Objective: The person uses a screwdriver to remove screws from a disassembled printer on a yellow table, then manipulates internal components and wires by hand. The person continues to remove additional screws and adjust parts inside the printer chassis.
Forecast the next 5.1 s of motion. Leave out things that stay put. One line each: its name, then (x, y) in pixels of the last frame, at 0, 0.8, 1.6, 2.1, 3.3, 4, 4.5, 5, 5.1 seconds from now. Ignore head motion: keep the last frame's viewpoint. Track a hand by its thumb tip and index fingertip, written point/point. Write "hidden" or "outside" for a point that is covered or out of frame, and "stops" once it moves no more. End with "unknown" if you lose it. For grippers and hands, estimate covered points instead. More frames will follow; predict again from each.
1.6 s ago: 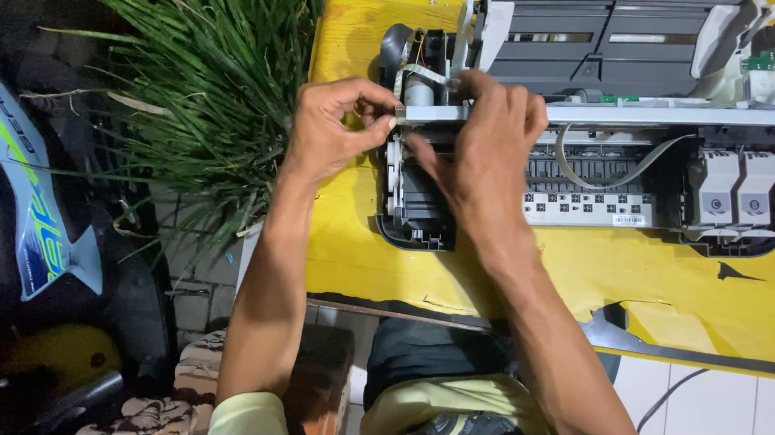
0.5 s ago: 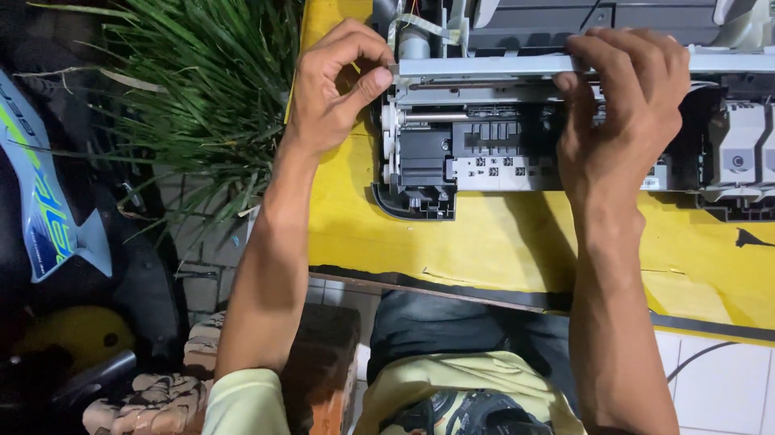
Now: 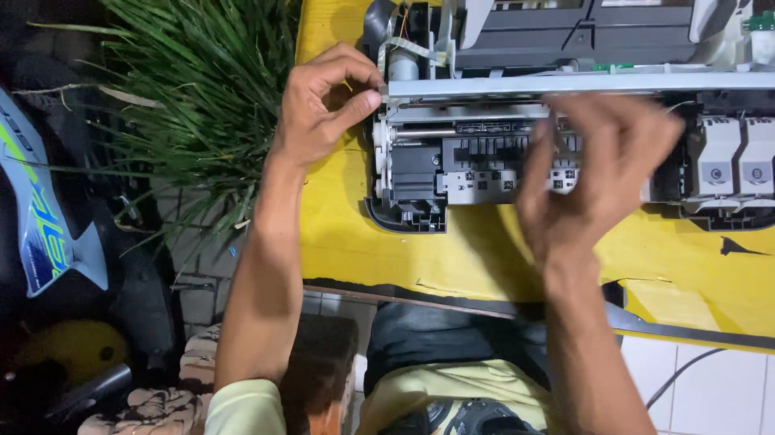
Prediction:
small white plastic clip: (384, 94) (383, 94) (383, 95) (383, 107) (385, 106) (384, 103) (394, 107) stops
left hand: (380, 99)/(380, 94) (382, 99)/(380, 90) (381, 99)/(380, 89) (368, 125)/(373, 102) (376, 114)/(370, 93) (385, 105)/(369, 89) (381, 107)/(382, 103) (374, 100)/(380, 101) (377, 102)/(381, 104)
right hand: (554, 113)/(561, 97) (408, 156)/(416, 99) (418, 162)/(421, 105) (426, 164)/(422, 103) (427, 158)/(418, 106) (429, 167)/(421, 108) (426, 180)/(409, 138) (462, 169)/(444, 144) (461, 170)/(443, 146)

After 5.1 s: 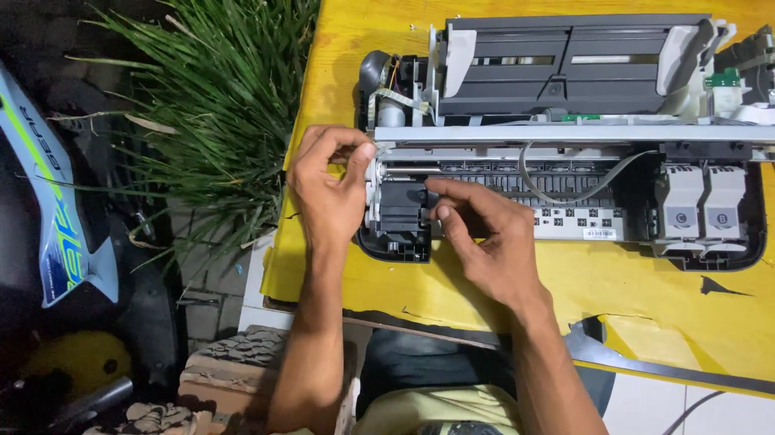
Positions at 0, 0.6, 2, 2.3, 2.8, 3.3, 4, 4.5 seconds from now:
right hand: (442, 207)/(425, 186) (406, 185)/(396, 155) (400, 186)/(395, 156) (399, 192)/(389, 175) (400, 197)/(395, 176) (426, 179)/(413, 150) (409, 183)/(404, 145) (414, 177)/(412, 142)

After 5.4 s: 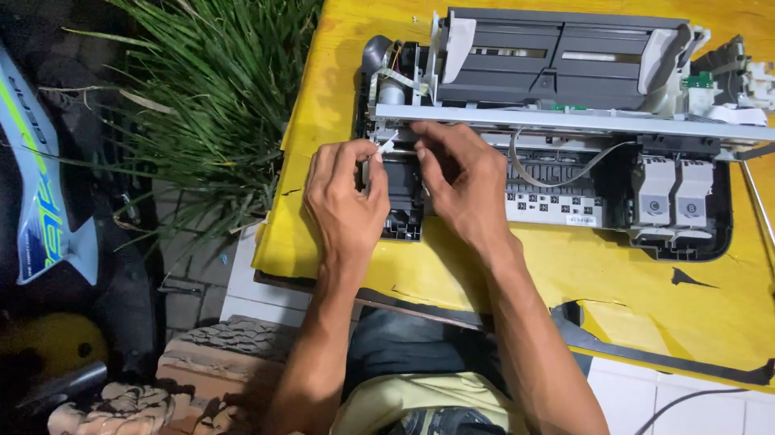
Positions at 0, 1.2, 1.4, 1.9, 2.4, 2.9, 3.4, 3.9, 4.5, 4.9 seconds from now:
small white plastic clip: (386, 146) outside outside outside outside outside outside outside outside outside
left hand: (369, 157)/(373, 151) (734, 296)/(766, 283) (732, 302)/(737, 302) (679, 338)/(680, 326) (691, 332)/(683, 322) (690, 332)/(683, 320) (693, 330)/(683, 321) (675, 332)/(674, 322) (690, 320)/(675, 316) (704, 315)/(686, 314)
right hand: (424, 148)/(414, 125) outside outside outside outside outside outside outside outside outside

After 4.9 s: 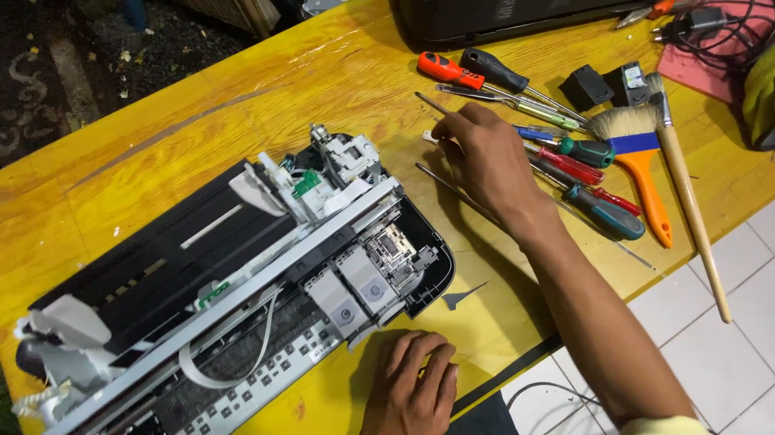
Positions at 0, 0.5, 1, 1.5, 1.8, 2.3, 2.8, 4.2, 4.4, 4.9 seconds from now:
grey ink cartridge carriage: (350, 291) (350, 291) (350, 291) (347, 290) (338, 298) (341, 296) (355, 286) (305, 332) (305, 334) (280, 376)
left hand: (453, 356)/(451, 354) outside outside outside outside outside outside (101, 415)/(92, 411) (92, 420)/(88, 421) outside
right hand: (441, 143)/(440, 134) (400, 328)/(429, 260) (329, 320)/(346, 270) (337, 304)/(344, 273) (329, 314)/(339, 274) (341, 306)/(348, 268) (360, 289)/(369, 250) (305, 345)/(336, 290) (310, 343)/(342, 285) (444, 261)/(464, 214)

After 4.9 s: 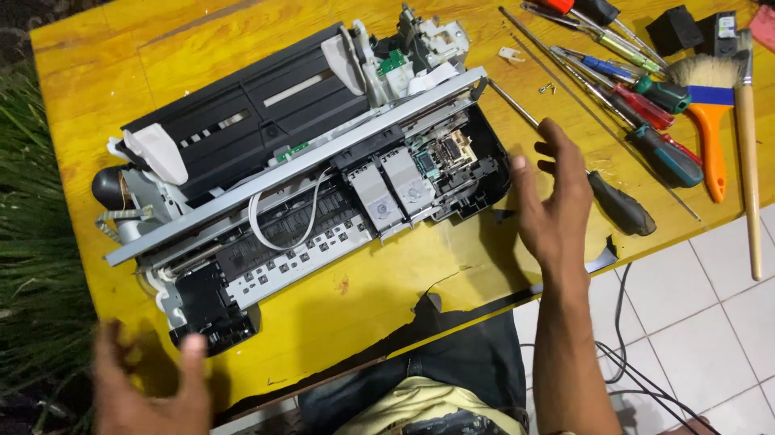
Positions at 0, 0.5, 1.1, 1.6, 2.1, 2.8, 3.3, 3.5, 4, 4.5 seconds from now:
long black-handled screwdriver: (586, 172) (586, 172) (586, 172) (586, 172) (586, 172) (573, 165) (562, 255) (521, 269) (510, 244) (510, 253)
left hand: (197, 337)/(105, 321) (209, 325)/(174, 306) (217, 336)/(136, 305) (167, 351)/(112, 328) (388, 275)/(387, 248) (458, 103)/(462, 84) (442, 140)/(455, 110) (443, 128)/(451, 108) (440, 114)/(443, 102) (455, 126)/(473, 84)
right hand: (519, 155)/(543, 118) (510, 179)/(507, 141) (470, 236)/(510, 171) (475, 234)/(509, 173) (651, 230)/(663, 208) (594, 198)/(612, 177) (578, 314)/(570, 300) (543, 323)/(533, 295) (531, 299)/(520, 275) (532, 308)/(523, 287)

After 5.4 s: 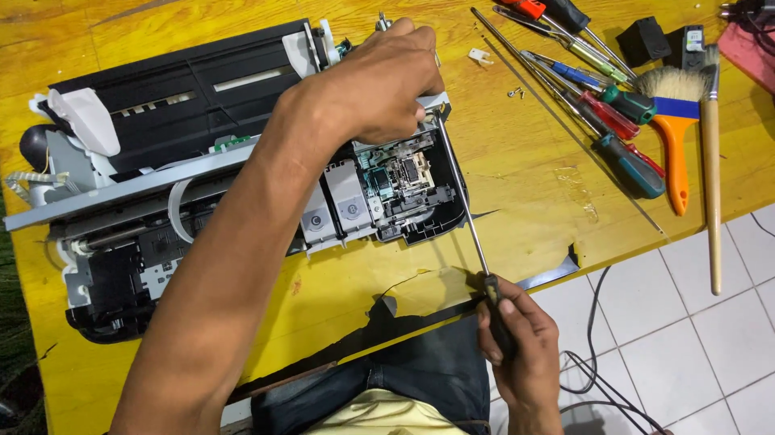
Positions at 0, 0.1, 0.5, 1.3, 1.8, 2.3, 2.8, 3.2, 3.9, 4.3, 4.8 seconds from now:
left hand: (412, 111)/(427, 103) (416, 114)/(427, 104) (403, 97)/(406, 109) (474, 264)/(458, 268) (483, 264)/(494, 274) (495, 264)/(501, 259) (502, 265)/(498, 260) (481, 258)/(501, 247) (494, 252)/(490, 261) (494, 248)/(489, 258) (491, 243)/(490, 253)
right hand: (503, 306)/(486, 280) (537, 321)/(484, 275) (505, 316)/(491, 274) (503, 308)/(488, 301) (532, 334)/(493, 303) (497, 346)/(506, 309) (479, 336)/(513, 310) (509, 335)/(489, 303) (507, 338)/(497, 306) (504, 332)/(493, 301) (486, 337)/(502, 310)

